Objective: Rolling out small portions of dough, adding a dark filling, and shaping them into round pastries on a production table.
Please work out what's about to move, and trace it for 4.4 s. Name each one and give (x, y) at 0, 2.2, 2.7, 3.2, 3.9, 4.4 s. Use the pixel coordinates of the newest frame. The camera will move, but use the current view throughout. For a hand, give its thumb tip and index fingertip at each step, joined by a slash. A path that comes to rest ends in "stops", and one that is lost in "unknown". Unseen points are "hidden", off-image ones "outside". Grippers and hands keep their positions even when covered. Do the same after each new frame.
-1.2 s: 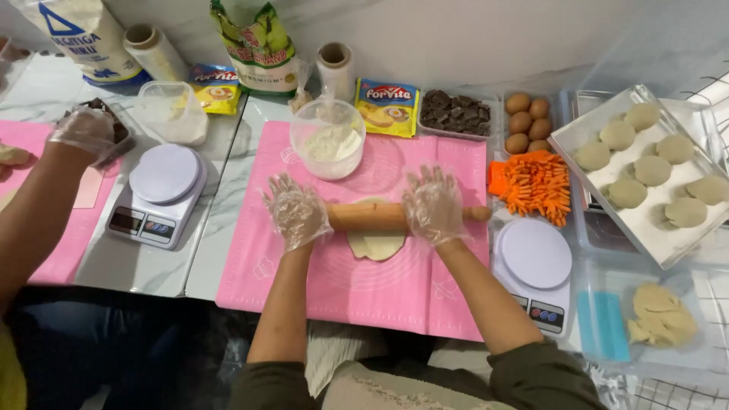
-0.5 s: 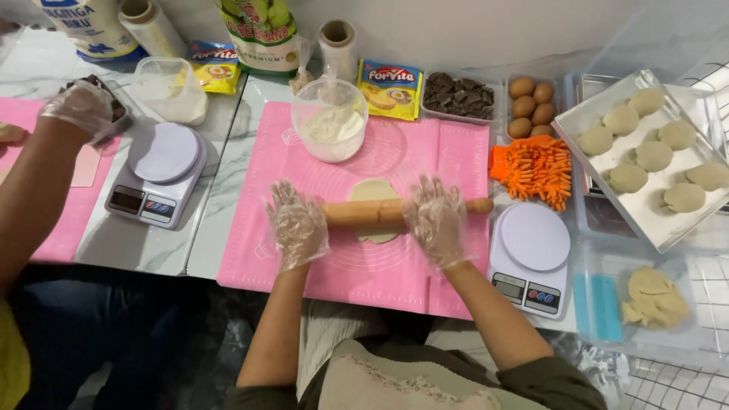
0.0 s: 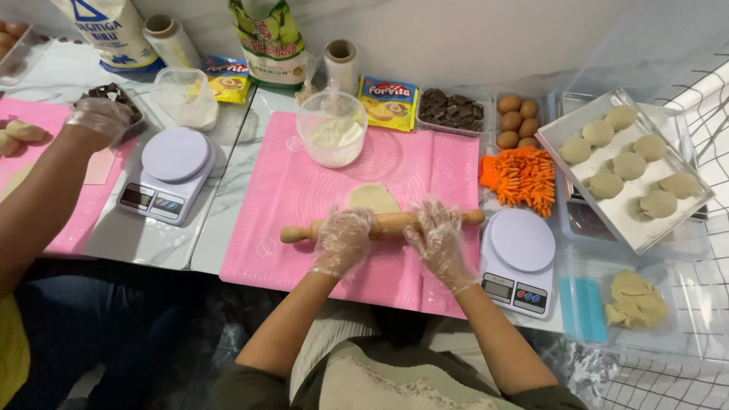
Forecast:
wooden rolling pin: (384, 225) (285, 194) (288, 191) (291, 186) (288, 193) (288, 193)
left hand: (372, 228)/(362, 213) (290, 204)/(274, 206) unknown
right hand: (406, 231)/(417, 205) (469, 99)/(463, 103) (448, 113)/(451, 107) (452, 107)/(456, 99) (374, 211)/(373, 202) (399, 200)/(393, 192)

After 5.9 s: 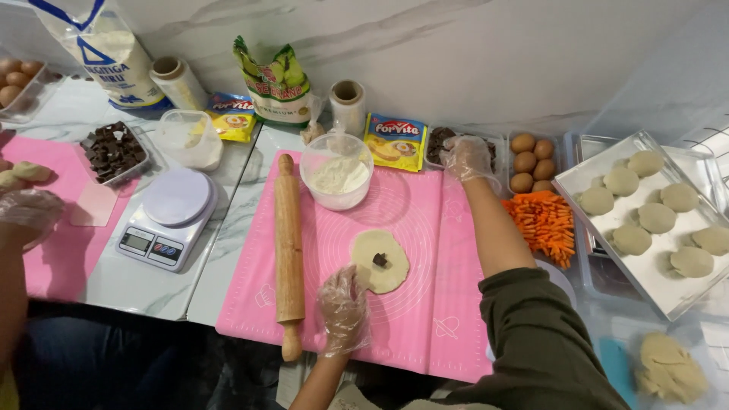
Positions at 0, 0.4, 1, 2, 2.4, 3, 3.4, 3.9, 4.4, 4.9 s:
dark chocolate piece: hidden (447, 148) (382, 252) hidden hidden hidden hidden hidden hidden hidden
left hand: (354, 280)/(353, 266) (359, 286)/(349, 265) (359, 280)/(353, 267) (365, 264)/(365, 260) (368, 256)/(369, 253) (374, 266)/(380, 258) (376, 261)/(383, 255) (375, 254)/(377, 247) (354, 254)/(356, 246) (360, 254)/(366, 249)
right hand: (441, 153)/(445, 151) (437, 152)/(440, 152) (384, 251)/(384, 248) (382, 252)/(383, 245) (370, 297)/(377, 267) (396, 266)/(397, 260) (390, 270)/(391, 247) (384, 259)/(391, 250) (379, 266)/(386, 260) (384, 269)/(389, 252)

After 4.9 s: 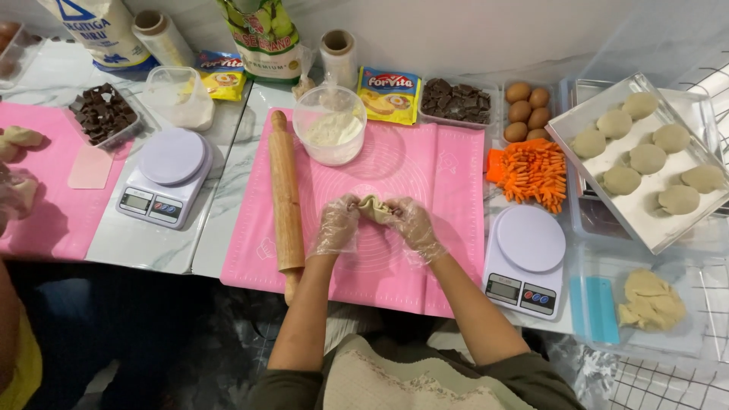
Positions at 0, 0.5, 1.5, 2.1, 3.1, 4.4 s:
left hand: (355, 205)/(361, 201) (379, 216)/(376, 197) (375, 213)/(377, 199) (371, 216)/(370, 213) (371, 219)/(372, 218) (380, 218)/(383, 214)
right hand: (379, 217)/(384, 202) (377, 214)/(379, 193) (385, 213)/(377, 210) (372, 218)/(369, 213) (379, 215)/(375, 207) (380, 217)/(377, 212)

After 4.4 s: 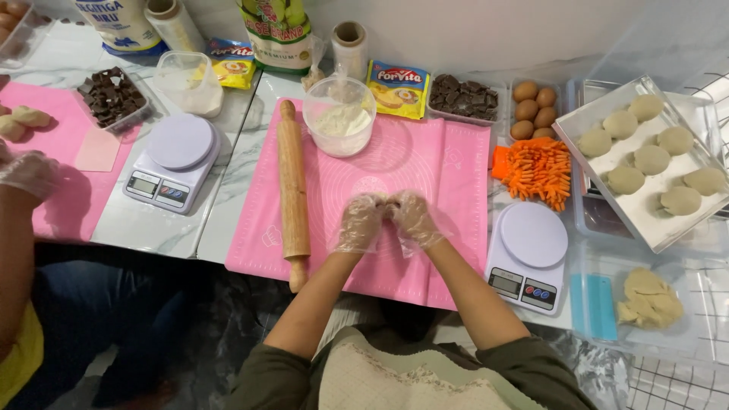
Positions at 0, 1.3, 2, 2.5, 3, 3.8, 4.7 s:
small portion of dough: (386, 206) (393, 225) (406, 225) (375, 198) (383, 206) stops
left hand: (386, 211)/(388, 207) (385, 231)/(387, 215) (387, 220)/(389, 196) (344, 198)/(356, 171) (316, 212)/(331, 176) (333, 212)/(329, 191) (321, 213)/(335, 185)
right hand: (385, 210)/(382, 206) (398, 211)/(390, 202) (409, 223)/(410, 208) (418, 181)/(412, 170) (395, 178)/(392, 169) (330, 113)/(338, 110) (398, 150)/(396, 150)

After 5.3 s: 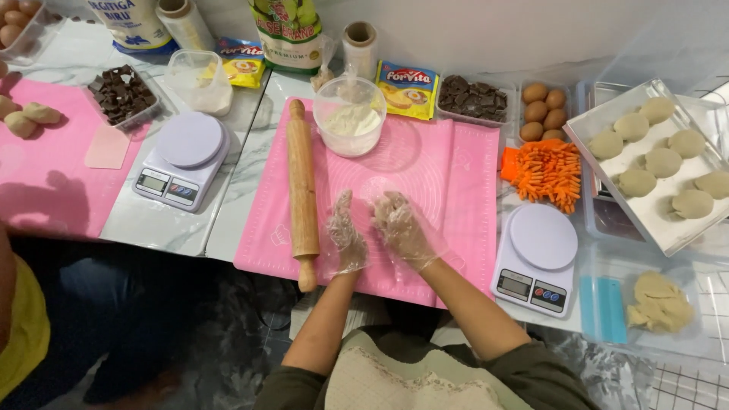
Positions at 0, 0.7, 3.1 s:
small portion of dough: (388, 210) (388, 211) (394, 194)
left hand: (337, 206)/(345, 189) (365, 209)/(357, 196) (344, 190)/(340, 185)
right hand: (386, 213)/(396, 195) (396, 209)/(392, 190) (380, 200)/(395, 197)

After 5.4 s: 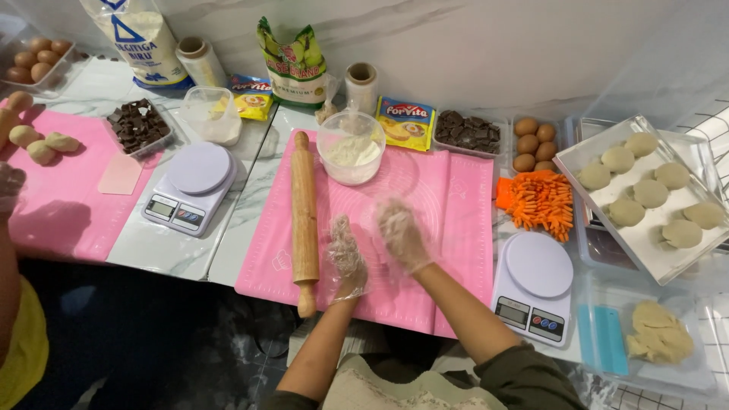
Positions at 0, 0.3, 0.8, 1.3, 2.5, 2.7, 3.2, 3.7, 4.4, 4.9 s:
small portion of dough: (393, 219) (384, 226) (409, 205) (398, 214) (398, 212) (384, 227) (396, 220) (396, 222) (391, 228) (415, 202)
left hand: (334, 231)/(338, 230) (340, 232)/(339, 227) (336, 231)/(342, 217) (331, 239)/(345, 221) (343, 239)/(337, 229) (337, 228)/(339, 218) (338, 233)/(335, 221) (364, 223)/(363, 205) (343, 261)/(348, 232) (330, 247)/(347, 223)
right hand: (399, 214)/(385, 213) (384, 231)/(370, 215) (378, 236)/(368, 213) (389, 214)/(390, 197) (388, 217)/(390, 209) (377, 230)/(373, 210) (399, 207)/(399, 192) (385, 222)/(387, 207) (390, 217)/(384, 213) (421, 194)/(411, 184)

